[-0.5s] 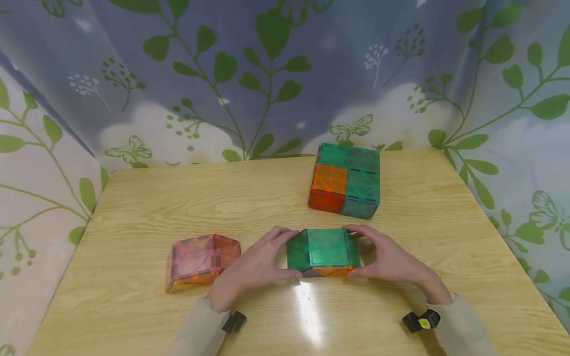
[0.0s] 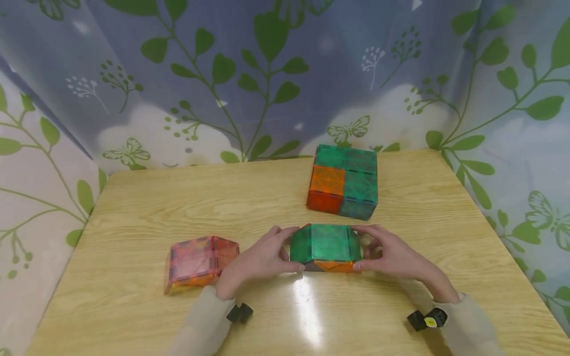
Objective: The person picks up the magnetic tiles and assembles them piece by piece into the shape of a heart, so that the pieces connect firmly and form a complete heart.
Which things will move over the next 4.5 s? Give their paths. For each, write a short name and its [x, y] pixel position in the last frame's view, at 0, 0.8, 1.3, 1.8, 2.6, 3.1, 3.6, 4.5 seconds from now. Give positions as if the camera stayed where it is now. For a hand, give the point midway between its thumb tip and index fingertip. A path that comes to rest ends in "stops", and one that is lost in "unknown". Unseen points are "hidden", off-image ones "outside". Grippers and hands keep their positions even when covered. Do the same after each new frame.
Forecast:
green-sided trapezoid magnetic tile block: [326, 248] [330, 247] [335, 236] [337, 234] [341, 217] [341, 217] [341, 217] [321, 218]
left hand: [301, 243] [311, 239] [317, 231] [321, 229] [320, 223] [318, 213] [318, 209] [300, 200]
right hand: [349, 242] [352, 243] [357, 237] [358, 234] [360, 225] [374, 208] [369, 198] [362, 196]

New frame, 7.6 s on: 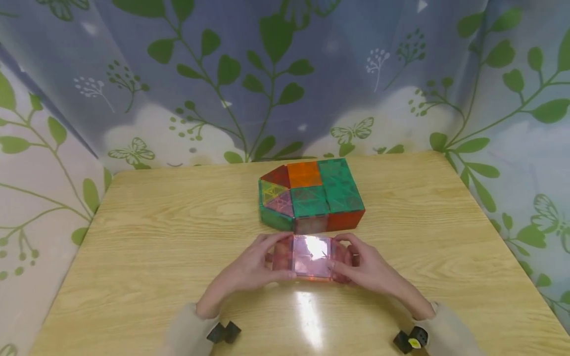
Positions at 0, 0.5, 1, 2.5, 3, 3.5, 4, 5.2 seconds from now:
green-sided trapezoid magnetic tile block: [276, 198] [276, 198] [276, 198] [275, 196] [277, 193] [285, 182] [300, 171] [308, 174]
pink and orange trapezoid magnetic tile block: [312, 258] [322, 258] [332, 244] [330, 235] [327, 239] [307, 245] [277, 232] [264, 222]
green and orange square magnetic tile block: [324, 193] [324, 193] [324, 193] [323, 188] [326, 191] [327, 202] [323, 211] [316, 219]
left hand: [293, 249] [305, 250] [310, 242] [288, 222] [286, 216] [285, 222] [257, 221] [252, 217]
right hand: [327, 249] [341, 250] [353, 242] [335, 166] [341, 175] [360, 197] [363, 219] [327, 175]

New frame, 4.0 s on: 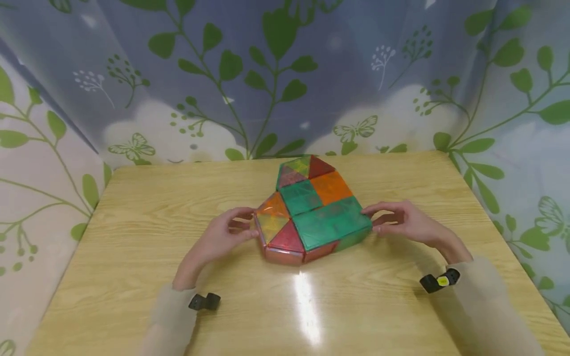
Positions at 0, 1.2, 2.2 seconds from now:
pink and orange trapezoid magnetic tile block: [278, 230] [265, 221] hidden
right hand: [366, 219] [329, 174] unknown

